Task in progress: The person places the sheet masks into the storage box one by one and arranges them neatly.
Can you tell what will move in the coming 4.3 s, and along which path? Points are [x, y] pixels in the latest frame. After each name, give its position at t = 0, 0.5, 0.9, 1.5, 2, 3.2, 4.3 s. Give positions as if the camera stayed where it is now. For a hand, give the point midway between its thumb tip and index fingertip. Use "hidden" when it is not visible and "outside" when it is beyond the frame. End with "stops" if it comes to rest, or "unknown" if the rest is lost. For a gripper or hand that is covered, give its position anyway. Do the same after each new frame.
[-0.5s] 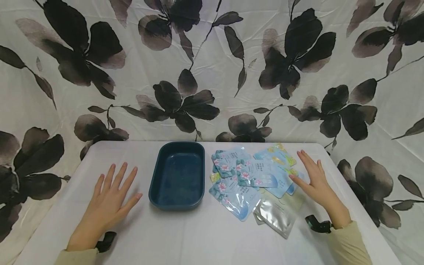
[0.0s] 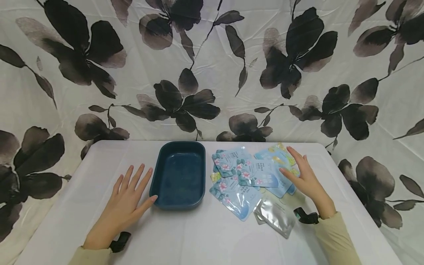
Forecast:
blue floral sheet mask packet: [257, 173] [257, 173] [257, 173] [256, 173] [256, 178] [254, 189] [242, 176]
left hand: [150, 182] [156, 184] [160, 185] stops
right hand: [277, 157] [263, 155] [250, 158] [243, 167] [246, 168] [245, 174] [242, 163]

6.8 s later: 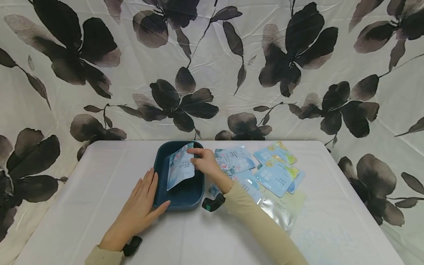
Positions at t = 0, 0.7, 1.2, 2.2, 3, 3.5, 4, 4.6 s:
blue floral sheet mask packet: [181, 166] [176, 174] [177, 177] stops
blue floral sheet mask packet: [234, 160] [234, 160] [234, 160] [234, 160] [234, 160] [231, 163] [233, 166] [236, 172]
right hand: [183, 155] [180, 167] [179, 167] [197, 147] [216, 144] [217, 153] [221, 158] [225, 161]

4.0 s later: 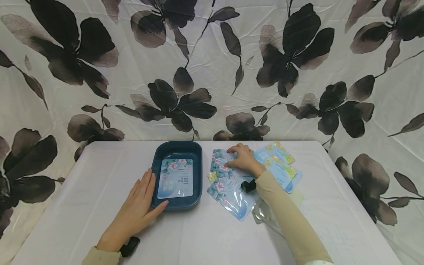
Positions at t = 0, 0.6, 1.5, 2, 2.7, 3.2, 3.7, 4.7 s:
blue floral sheet mask packet: [231, 166] [234, 171] [237, 182] [237, 186] [233, 178] [222, 169] [200, 169] [175, 174]
right hand: [219, 158] [223, 161] [229, 170] [230, 172] [229, 165] [219, 160] [201, 160] [181, 166]

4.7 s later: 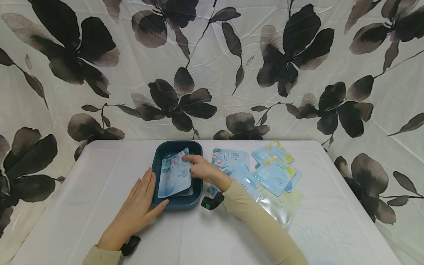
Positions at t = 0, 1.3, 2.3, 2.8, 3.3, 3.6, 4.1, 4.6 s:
right hand: [181, 165] [175, 164] [175, 160] [176, 160] [176, 157] [184, 154] [206, 151] [223, 153]

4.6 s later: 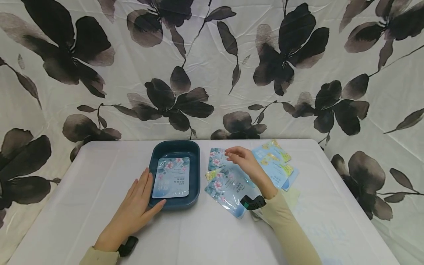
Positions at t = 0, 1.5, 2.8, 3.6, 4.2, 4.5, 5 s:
blue floral sheet mask packet: [230, 192] [230, 193] [231, 191] [231, 182] [226, 174] [221, 169] [207, 162]
right hand: [221, 153] [218, 179] [223, 173] [224, 167] [222, 160] [219, 155] [206, 149]

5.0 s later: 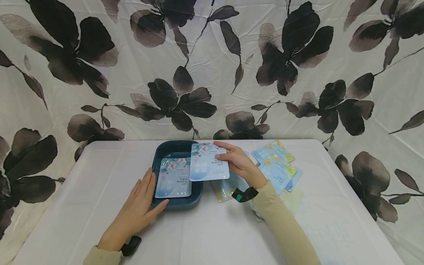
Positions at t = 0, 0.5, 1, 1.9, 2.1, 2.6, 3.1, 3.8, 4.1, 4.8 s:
blue floral sheet mask packet: [209, 162] [193, 161] [179, 170] [172, 177] stops
right hand: [209, 149] [193, 146] [179, 155] [173, 166] [171, 167] [167, 178] [167, 181] [166, 179] [165, 172] [197, 154]

